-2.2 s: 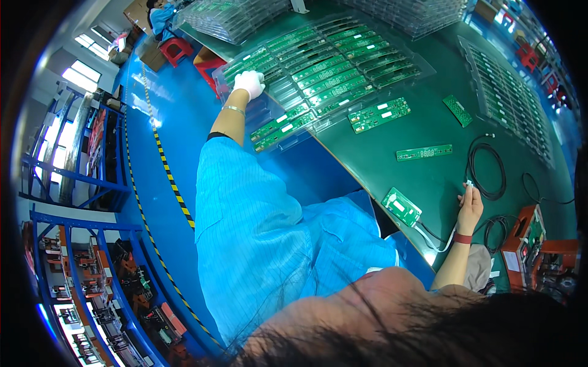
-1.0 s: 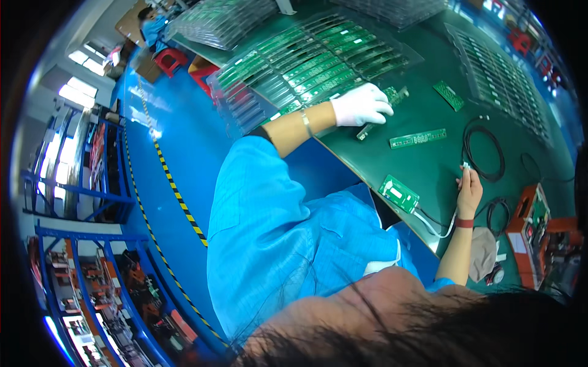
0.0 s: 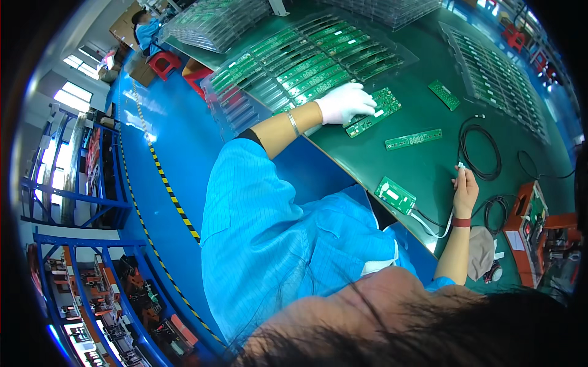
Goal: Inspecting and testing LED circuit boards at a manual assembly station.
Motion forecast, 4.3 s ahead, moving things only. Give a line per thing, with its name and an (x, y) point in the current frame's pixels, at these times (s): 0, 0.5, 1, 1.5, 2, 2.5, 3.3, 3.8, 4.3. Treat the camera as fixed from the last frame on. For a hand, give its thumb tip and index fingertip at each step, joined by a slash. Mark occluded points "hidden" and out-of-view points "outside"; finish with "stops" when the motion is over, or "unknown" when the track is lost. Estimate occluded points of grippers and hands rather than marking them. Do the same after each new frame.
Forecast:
long green circuit board: (379, 95) (376, 96) (370, 92) (370, 96) (362, 100) stops
long green circuit board: (383, 102) (379, 103) (373, 98) (378, 97) (368, 107) stops
left hand: (361, 116)/(370, 115) (366, 110)/(363, 98) (363, 104)/(362, 91) (364, 103)/(363, 98) (374, 122)/(367, 114) (380, 121)/(377, 114) (248, 85)/(245, 78) (244, 85)/(243, 86) (245, 77)/(243, 80)

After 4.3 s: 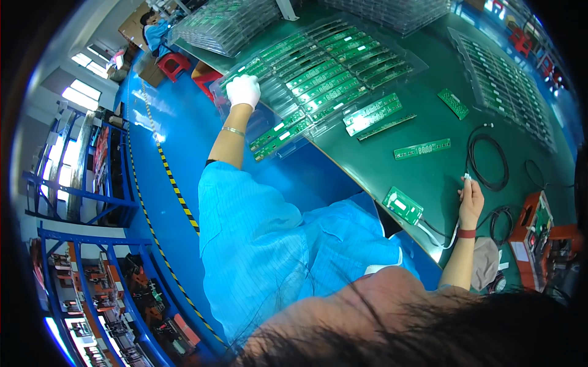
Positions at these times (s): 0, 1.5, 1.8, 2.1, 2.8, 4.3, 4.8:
long green LED display board: (423, 149) (424, 145) (446, 147) (458, 145) (462, 152) (463, 170) (460, 177)
long green circuit board: (244, 78) (390, 132) stops
thin red and black power wire: hidden hidden hidden (479, 211) (479, 211) (499, 204) (498, 207)
left hand: (253, 83)/(251, 85) (414, 149)/(413, 139) (439, 149)/(445, 144) (454, 141)/(463, 141) (460, 147)/(466, 139) (452, 171)/(461, 167) (448, 180)/(457, 174)
right hand: (467, 181)/(461, 178) (462, 180)/(457, 178) (461, 180)/(455, 178) (449, 181)/(442, 182) (440, 181)/(435, 185) (486, 181)/(477, 176) (481, 181)/(473, 177)

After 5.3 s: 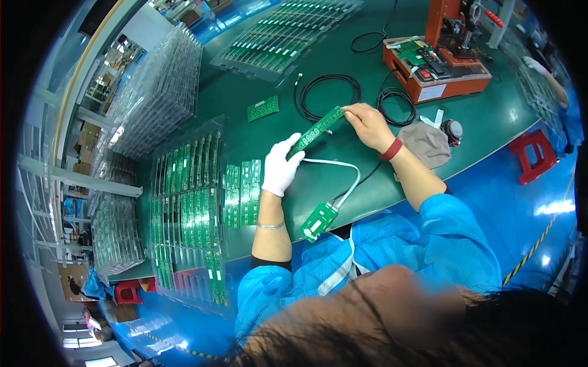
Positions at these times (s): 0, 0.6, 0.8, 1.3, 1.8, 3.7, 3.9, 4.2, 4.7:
white ribbon cable: (354, 167) (344, 162) (346, 164) (347, 164) (346, 162) (336, 155) (336, 155) (336, 154) (345, 162)
thin red and black power wire: (379, 94) (364, 98) (365, 99) (368, 100) (367, 98) (353, 90) (352, 90) (352, 90) (365, 104)
left hand: (301, 156)/(298, 136) (299, 154)/(294, 134) (300, 153)/(296, 133) (301, 154)/(296, 134) (276, 144)/(280, 141) (277, 145)/(278, 135) (277, 145)/(278, 135) (277, 145)/(278, 135) (272, 143)/(280, 138)
right hand: (349, 114)/(345, 109) (412, 88)/(417, 75) (413, 87)/(419, 74) (348, 114)/(339, 111) (355, 113)/(345, 112) (350, 126)/(335, 119) unknown

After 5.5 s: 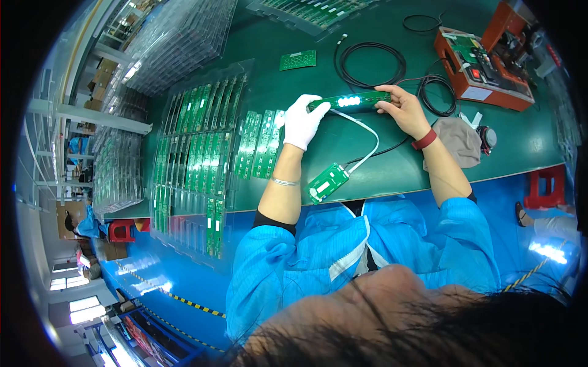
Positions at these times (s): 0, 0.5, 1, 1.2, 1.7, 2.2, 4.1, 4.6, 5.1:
left hand: (324, 108)/(318, 97) (319, 105)/(323, 94) (314, 104)/(318, 92) (312, 103)/(317, 91) (313, 106)/(317, 95) stops

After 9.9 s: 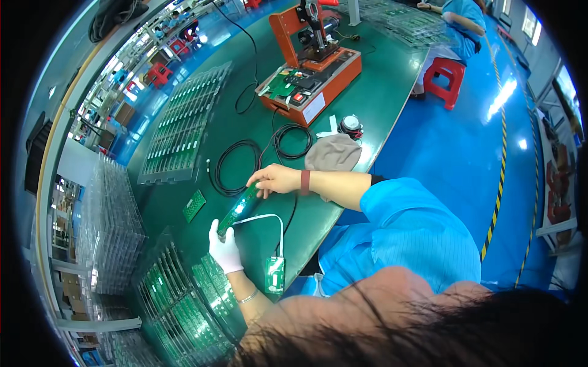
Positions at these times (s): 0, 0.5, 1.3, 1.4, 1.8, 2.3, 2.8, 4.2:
right hand: (260, 186)/(249, 187) (261, 183)/(249, 183) (261, 186)/(256, 179) (260, 186)/(254, 179) (272, 146)/(264, 135) (365, 121)/(339, 109) (362, 128)/(346, 117) (293, 116)/(285, 103)

